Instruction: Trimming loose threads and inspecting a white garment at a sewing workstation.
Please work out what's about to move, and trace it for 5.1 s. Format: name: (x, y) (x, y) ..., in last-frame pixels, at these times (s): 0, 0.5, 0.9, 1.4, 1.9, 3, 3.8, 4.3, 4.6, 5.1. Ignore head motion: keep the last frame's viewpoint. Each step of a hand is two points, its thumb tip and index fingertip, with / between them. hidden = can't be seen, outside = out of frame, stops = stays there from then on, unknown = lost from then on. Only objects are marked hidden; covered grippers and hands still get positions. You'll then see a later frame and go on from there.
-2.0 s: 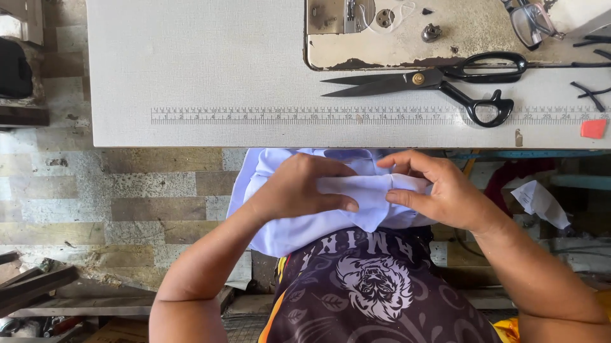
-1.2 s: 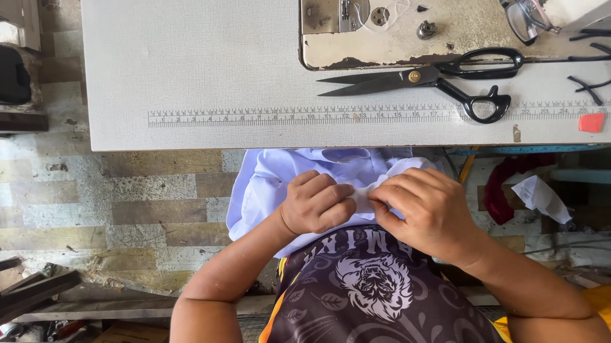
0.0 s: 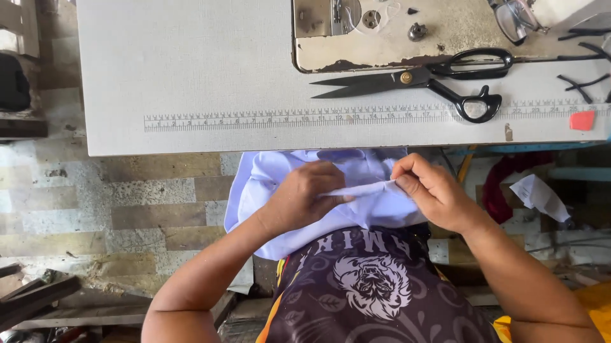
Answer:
left hand: (350, 197)/(348, 190) (378, 218)/(364, 215) (369, 204)/(372, 194) (368, 190)/(351, 209) (381, 217)/(378, 203) (353, 193)/(352, 211) (349, 211)/(346, 211) (352, 215)/(344, 221) (351, 210)/(340, 215) (335, 196)/(328, 207)
right hand: (402, 178)/(394, 182) (422, 175)/(419, 172) (419, 179)/(418, 173) (411, 180)/(411, 174) (384, 198)/(384, 198) (413, 184)/(405, 171) (385, 213)/(383, 214) (374, 195)/(377, 205) (377, 198)/(376, 202) (380, 185)/(382, 185)

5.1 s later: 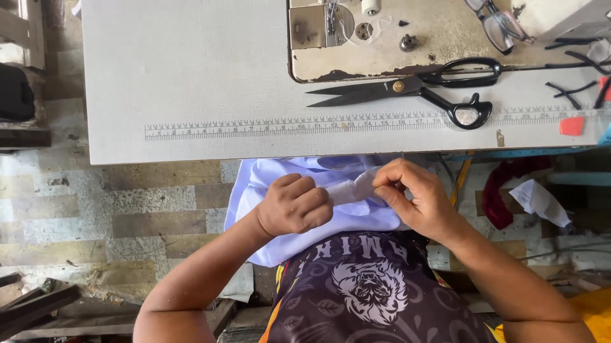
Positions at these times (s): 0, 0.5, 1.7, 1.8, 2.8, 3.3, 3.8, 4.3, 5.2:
left hand: (329, 199)/(323, 209) (332, 195)/(322, 207) (362, 216)/(358, 210) (362, 214)/(359, 211) (350, 186)/(355, 202) (347, 194)/(349, 213) (333, 204)/(333, 205) (340, 214)/(339, 216) (341, 206)/(336, 214)
right hand: (374, 187)/(376, 187) (374, 189)/(375, 194) (385, 182)/(386, 175) (383, 191)/(384, 184) (364, 200)/(365, 198) (382, 191)/(379, 194) (362, 200)/(363, 190) (370, 217)/(367, 215) (360, 199)/(360, 201)

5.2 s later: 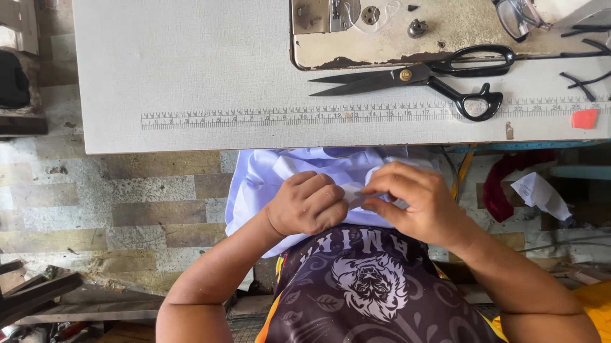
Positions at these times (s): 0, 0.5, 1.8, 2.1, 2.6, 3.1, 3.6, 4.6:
black tailor's scissors: (414, 75) (414, 75) (412, 82) (434, 118) (435, 245) (426, 240) stops
left hand: (343, 199)/(339, 207) (346, 205)/(339, 213) (349, 216)/(354, 204) (344, 211)/(344, 214) (359, 226)/(350, 221) (370, 229)/(362, 222) (355, 227)/(350, 214) (349, 222)/(341, 221)
right hand: (363, 192)/(363, 194) (373, 199)/(376, 207) (387, 98)/(363, 70) (404, 111)/(390, 105) (401, 239)/(407, 230) (391, 233)/(390, 222) stops

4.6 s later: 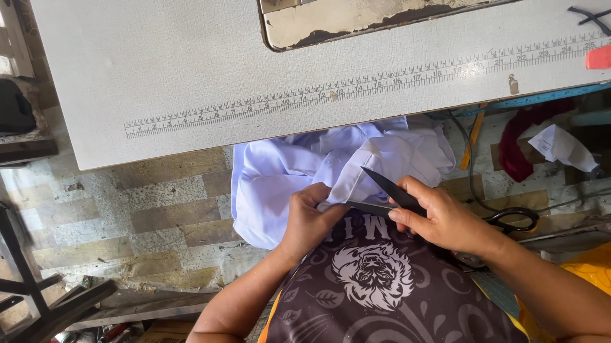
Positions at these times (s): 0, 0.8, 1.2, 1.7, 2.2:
white garment: (332, 176) (337, 175) (340, 175) (342, 175) (345, 174)
left hand: (347, 205)/(339, 205) (361, 217)/(349, 216) (357, 202)/(347, 202) (357, 207)/(351, 202) (364, 208)/(360, 200)

